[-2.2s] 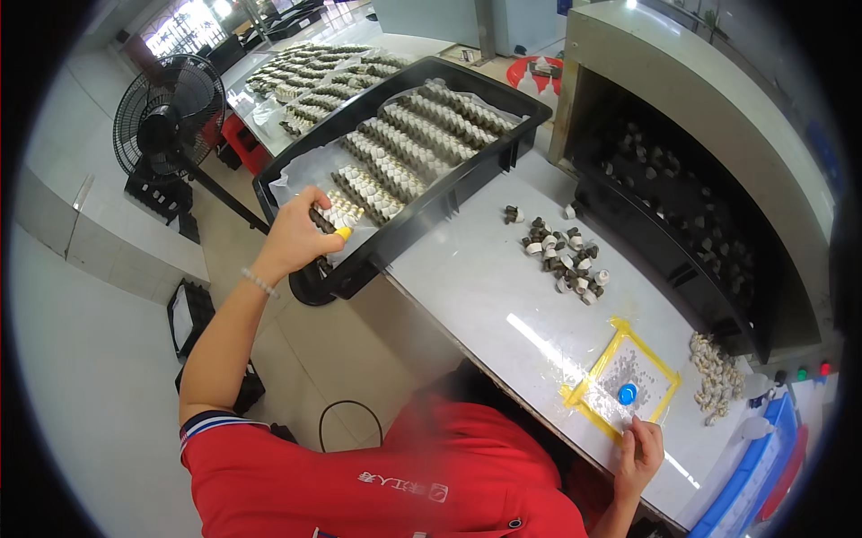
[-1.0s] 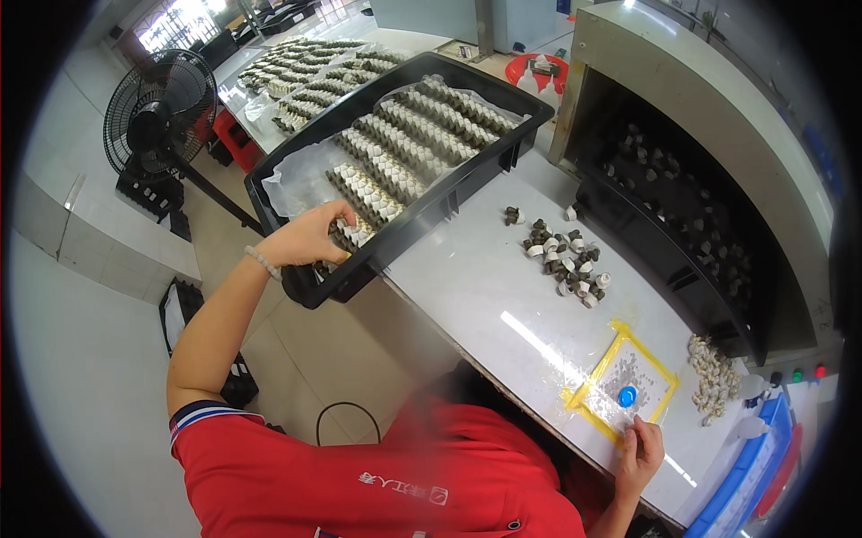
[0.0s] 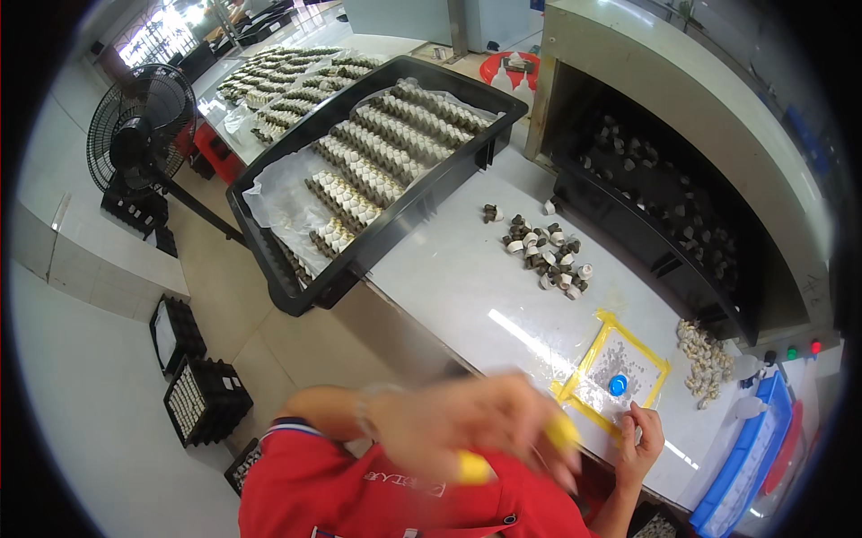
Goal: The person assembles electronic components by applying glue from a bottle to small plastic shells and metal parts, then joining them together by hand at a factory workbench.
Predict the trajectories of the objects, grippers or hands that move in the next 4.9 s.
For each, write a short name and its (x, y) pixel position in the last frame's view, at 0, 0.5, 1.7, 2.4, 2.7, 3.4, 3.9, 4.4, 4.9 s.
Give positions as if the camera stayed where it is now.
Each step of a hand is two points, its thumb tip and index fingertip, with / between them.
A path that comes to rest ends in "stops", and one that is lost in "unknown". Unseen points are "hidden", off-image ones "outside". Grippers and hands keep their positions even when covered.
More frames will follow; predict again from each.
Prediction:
white plastic glue bottle: (749, 408) (749, 408) (749, 408) (667, 422) (644, 415) (645, 409) (710, 425) (741, 421) (744, 416)
brown and white base piece: hidden hidden hidden hidden hidden hidden hidden (539, 314) (508, 321)
left hand: (491, 481)/(529, 441) (514, 532)/(572, 523) (500, 311)/(531, 277) (517, 332)/(545, 297) (516, 333)/(546, 299) unknown
right hand: (628, 420)/(632, 407) (643, 431)/(648, 419) (742, 415)/(753, 416) (661, 423)/(664, 414) (623, 426)/(640, 410) (629, 421)/(648, 416) (700, 426)/(705, 414) (740, 421)/(746, 422) (670, 430)/(679, 415)

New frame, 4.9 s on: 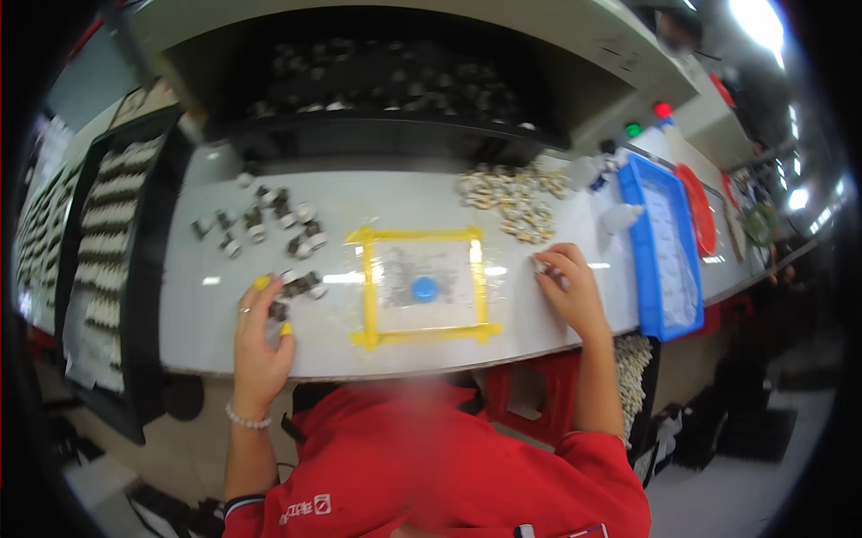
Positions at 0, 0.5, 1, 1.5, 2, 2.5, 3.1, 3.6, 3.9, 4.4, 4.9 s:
brown and white base piece: (277, 312) (293, 305) (298, 319) (299, 320) (375, 323) (396, 319) (399, 320) (396, 326) (377, 336) (258, 322) (253, 321)
white and gold top piece: (539, 265) (524, 274) (493, 285) (434, 289) (435, 287) (438, 287) (428, 310) (415, 321) (400, 330) (268, 303) (267, 303)
brown and white base piece: hidden (294, 278) (294, 278) (294, 278) (294, 278) (294, 278) (294, 278) (294, 278) (294, 278) (294, 278) (315, 281)
white and gold top piece: hidden hidden hidden hidden hidden hidden hidden hidden hidden (516, 224) (468, 291)
left hand: (279, 329)/(279, 288) (295, 321)/(285, 295) (298, 324)/(297, 303) (300, 334)/(291, 307) (376, 341)/(372, 304) (395, 338)/(393, 307) (395, 338)/(396, 310) (394, 340)/(397, 317) (378, 355)/(381, 331) (261, 338)/(250, 313) (318, 307)/(330, 276)
right hand: (543, 278)/(539, 260) (527, 285)/(528, 270) (495, 294)/(493, 272) (442, 301)/(432, 278) (441, 296)/(433, 275) (442, 297)/(434, 278) (435, 320)/(421, 293) (423, 330)/(409, 310) (452, 308)/(443, 295) (523, 234)/(511, 213) (481, 288)/(474, 272)

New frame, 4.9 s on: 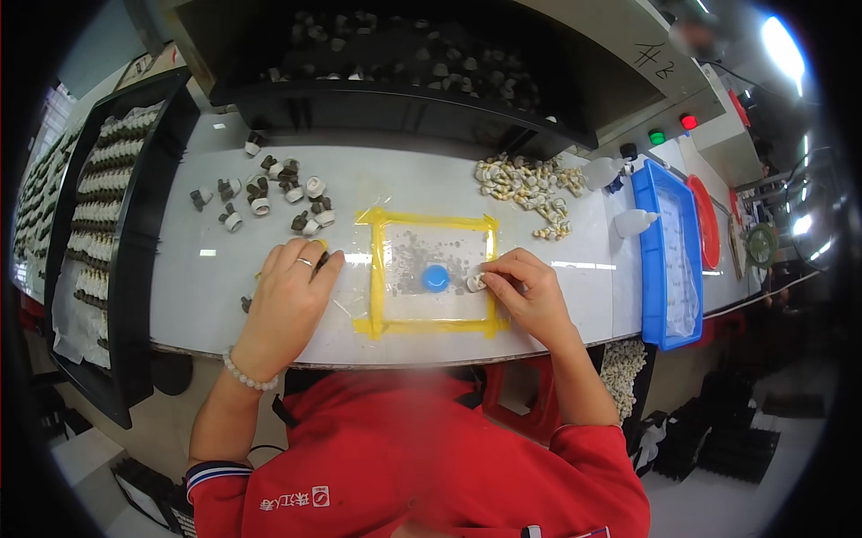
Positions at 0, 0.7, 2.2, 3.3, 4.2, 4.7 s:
brown and white base piece: (321, 262) (359, 306) (400, 308) (306, 337) (267, 310) (266, 310)
white and gold top piece: (477, 282) (473, 283) (444, 280) (316, 317) (276, 292) (276, 292)
white and gold top piece: hidden hidden hidden (545, 234) (508, 269) (476, 275)
left hand: (322, 289)/(337, 257) (345, 294)/(368, 292) (393, 319)/(392, 296) (310, 345)/(303, 332) (282, 313)/(254, 291) (322, 291)/(322, 256)
right hand: (491, 281)/(485, 264) (484, 296)/(478, 278) (455, 291)/(445, 270) (550, 246)/(547, 228) (516, 280)/(517, 264) (485, 285)/(480, 269)

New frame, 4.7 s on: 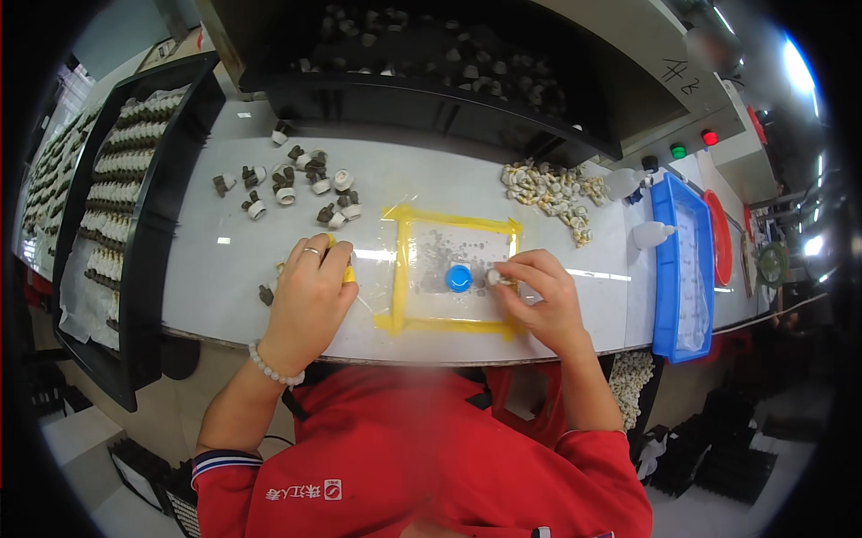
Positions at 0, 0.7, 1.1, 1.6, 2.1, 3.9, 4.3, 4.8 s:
brown and white base piece: (337, 256) (412, 306) (427, 308) (428, 318) (343, 336) (294, 310) stops
white and gold top piece: (497, 277) (465, 278) (463, 293) (444, 314) (352, 316) (308, 290) stops
brown and white base piece: (330, 217) (330, 217) (330, 217) (330, 217) (330, 217) (406, 301) (422, 307) (424, 309)
white and gold top piece: hidden hidden hidden hidden (574, 225) (495, 282) (464, 279) (468, 277)
left hand: (341, 285)/(344, 250) (404, 320)/(412, 294) (411, 311)/(420, 293) (415, 322)/(423, 304) (339, 348)/(341, 333) (401, 322)/(402, 289) (414, 318)/(413, 295) (415, 322)/(413, 299)
right hand: (505, 287)/(501, 271) (477, 287)/(467, 269) (471, 303)/(462, 279) (457, 323)/(442, 305) (563, 224)/(564, 212) (497, 294)/(495, 274) (472, 290)/(463, 266) (474, 289)/(466, 267)

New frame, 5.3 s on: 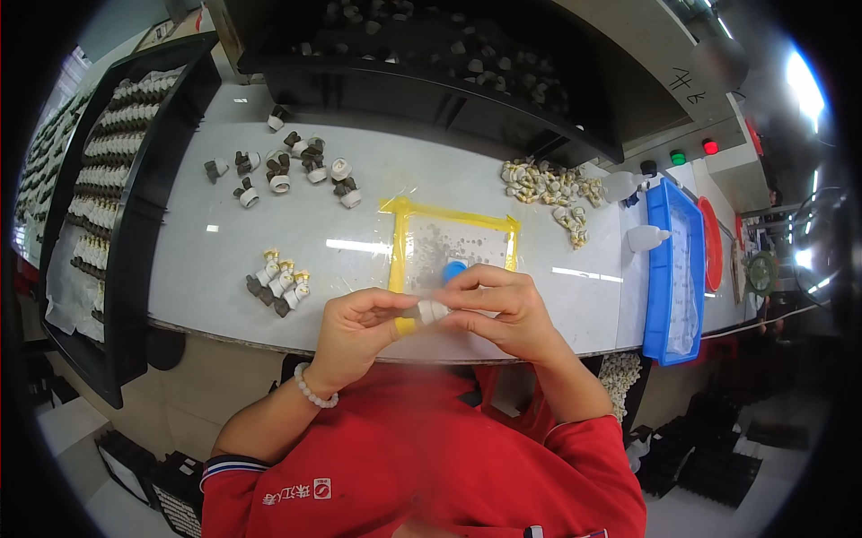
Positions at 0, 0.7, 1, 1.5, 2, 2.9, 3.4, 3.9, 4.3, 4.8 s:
brown and white base piece: (420, 312) (339, 332) (312, 314) (308, 312) hidden hidden hidden hidden hidden hidden
white and gold top piece: (440, 311) (351, 317) (323, 294) (320, 292) hidden hidden hidden hidden hidden hidden
white and gold top piece: hidden hidden (548, 209) (533, 257) stops
left hand: (407, 324)/(412, 297) (336, 352)/(337, 336) (309, 328)/(303, 311) (317, 315)/(275, 279) (322, 312)/(291, 275) (88, 281)/(57, 265) (77, 247)/(62, 240) (82, 246)/(74, 241) (80, 246)/(75, 244) (73, 252)/(73, 233)
right hand: (447, 320)/(437, 296) (556, 217)/(557, 204) (555, 218)/(554, 206) (540, 266)/(540, 251) (547, 262)/(544, 249) stops

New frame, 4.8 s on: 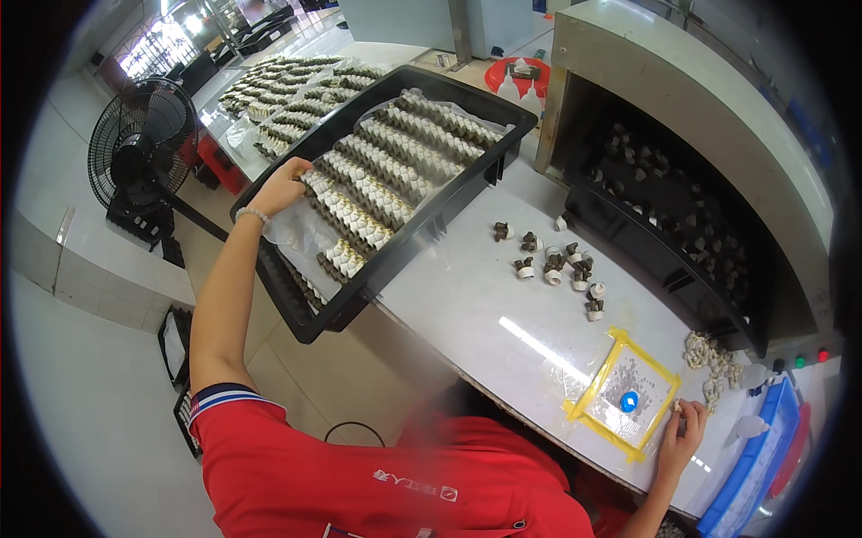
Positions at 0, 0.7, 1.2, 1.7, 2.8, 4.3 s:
brown and white base piece: (595, 309) (595, 309) (595, 309) (595, 309) (563, 376) (601, 406)
white and gold top piece: (676, 406) (679, 405) (678, 404) (673, 414) (662, 411) (627, 401)
left hand: (303, 187)/(310, 173) (307, 195)/(305, 187) (311, 194)/(303, 188) (307, 196)/(305, 188) (565, 371)/(580, 363) (595, 410)/(602, 393)
right hand: (679, 414)/(682, 405) (680, 415)/(684, 403) (679, 414)/(683, 402) (678, 423)/(679, 414) (661, 423)/(669, 415) (631, 414)/(634, 397)

